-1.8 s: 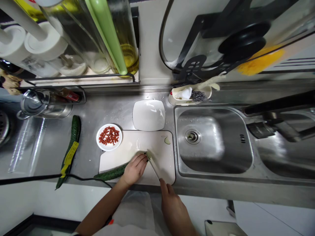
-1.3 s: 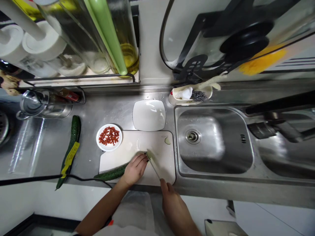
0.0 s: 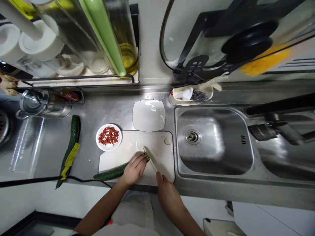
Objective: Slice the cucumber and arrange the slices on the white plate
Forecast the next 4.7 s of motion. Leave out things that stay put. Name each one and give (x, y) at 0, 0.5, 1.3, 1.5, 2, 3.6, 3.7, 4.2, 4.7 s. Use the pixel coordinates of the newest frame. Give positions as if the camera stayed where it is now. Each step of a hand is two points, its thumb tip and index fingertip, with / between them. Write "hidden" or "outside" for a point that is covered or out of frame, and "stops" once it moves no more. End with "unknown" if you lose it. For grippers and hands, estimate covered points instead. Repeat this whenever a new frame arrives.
kitchen knife: (153, 164) (152, 162) (155, 164) (155, 169) (155, 170) (151, 162) (151, 160) (154, 165) (156, 170)
right hand: (165, 184)/(156, 175) (163, 180)/(155, 172) (166, 185)/(159, 175) (168, 194)/(159, 182) (169, 196)/(159, 184) (159, 178)/(154, 170) (159, 177)/(153, 169) (166, 185)/(158, 176) (169, 196)/(159, 184)

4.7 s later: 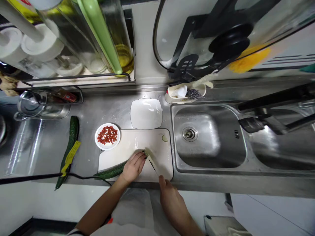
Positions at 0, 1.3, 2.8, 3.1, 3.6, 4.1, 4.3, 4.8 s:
kitchen knife: (155, 167) hidden (153, 161) (153, 165) (153, 165) (153, 164) (153, 163) (151, 160)

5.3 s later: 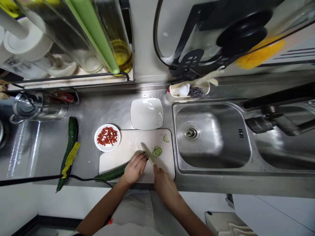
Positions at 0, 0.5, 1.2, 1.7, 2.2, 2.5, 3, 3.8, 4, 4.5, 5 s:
kitchen knife: (151, 159) (150, 156) (155, 167) (154, 166) (153, 163) (152, 161) (150, 158) (154, 163) (155, 165) (154, 166) (153, 164)
right hand: (160, 175)/(154, 167) (159, 172)/(154, 164) (168, 190)/(159, 180) (168, 188)/(158, 179) (165, 183)/(157, 174) (164, 180)/(156, 173) (159, 174)/(153, 167) (165, 183)/(158, 175) (167, 187)/(159, 177) (167, 189)/(159, 178) (166, 184)/(157, 175)

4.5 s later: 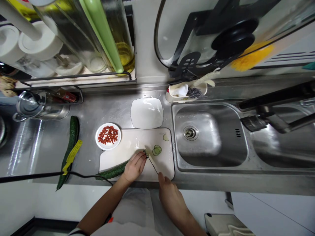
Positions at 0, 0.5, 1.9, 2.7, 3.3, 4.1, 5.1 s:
kitchen knife: (154, 165) (153, 162) (150, 155) (153, 162) (158, 159) (158, 162) (153, 164)
left hand: (145, 161)/(148, 157) (145, 161)/(148, 156) (145, 161)/(149, 156) (145, 161)/(148, 156) (158, 169)/(160, 165) (142, 158)/(144, 153) (144, 161)/(148, 157)
right hand: (167, 186)/(159, 176) (165, 181)/(157, 173) (158, 170)/(153, 163) (164, 181)/(158, 173) (167, 173)/(163, 172) (166, 178)/(160, 169) (163, 184)/(157, 172)

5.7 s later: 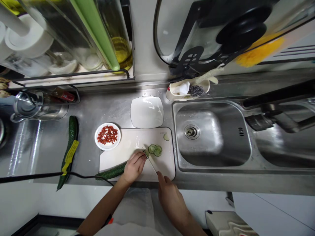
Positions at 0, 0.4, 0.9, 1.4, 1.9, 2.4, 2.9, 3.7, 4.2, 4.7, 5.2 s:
kitchen knife: (153, 164) (153, 163) (152, 162) (151, 161) (150, 158) (149, 155) (153, 164) (154, 166) (153, 163) (151, 160) (149, 156)
right hand: (165, 184)/(157, 173) (166, 184)/(157, 175) (164, 182)/(156, 172) (162, 178)/(155, 171) (158, 173)/(153, 166) (155, 169)/(151, 163) (165, 183)/(158, 176) (166, 187)/(158, 179) (164, 182)/(157, 175) (162, 177)/(155, 172) (157, 170)/(152, 165)

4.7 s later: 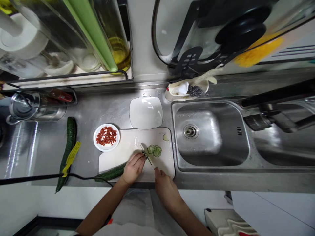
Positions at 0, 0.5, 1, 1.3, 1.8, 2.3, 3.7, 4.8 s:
kitchen knife: (151, 161) (149, 156) (149, 156) (150, 157) (154, 157) (160, 161) (170, 167) (150, 167)
cucumber with cut end: (120, 170) (120, 169) (121, 170) (111, 172) (99, 176) stops
left hand: (144, 162)/(148, 158) (144, 162)/(148, 157) (140, 163)/(141, 152) (126, 164)/(129, 151) (113, 162)/(113, 151) (149, 158)/(149, 150) (138, 151)/(141, 149) (132, 152)/(133, 149)
right hand: (161, 177)/(155, 173) (157, 171)/(152, 166) (158, 169)/(154, 163) (161, 170)/(156, 164) (162, 169)/(161, 159) (165, 170)/(162, 160) (178, 179)/(173, 176) (158, 178)/(154, 174)

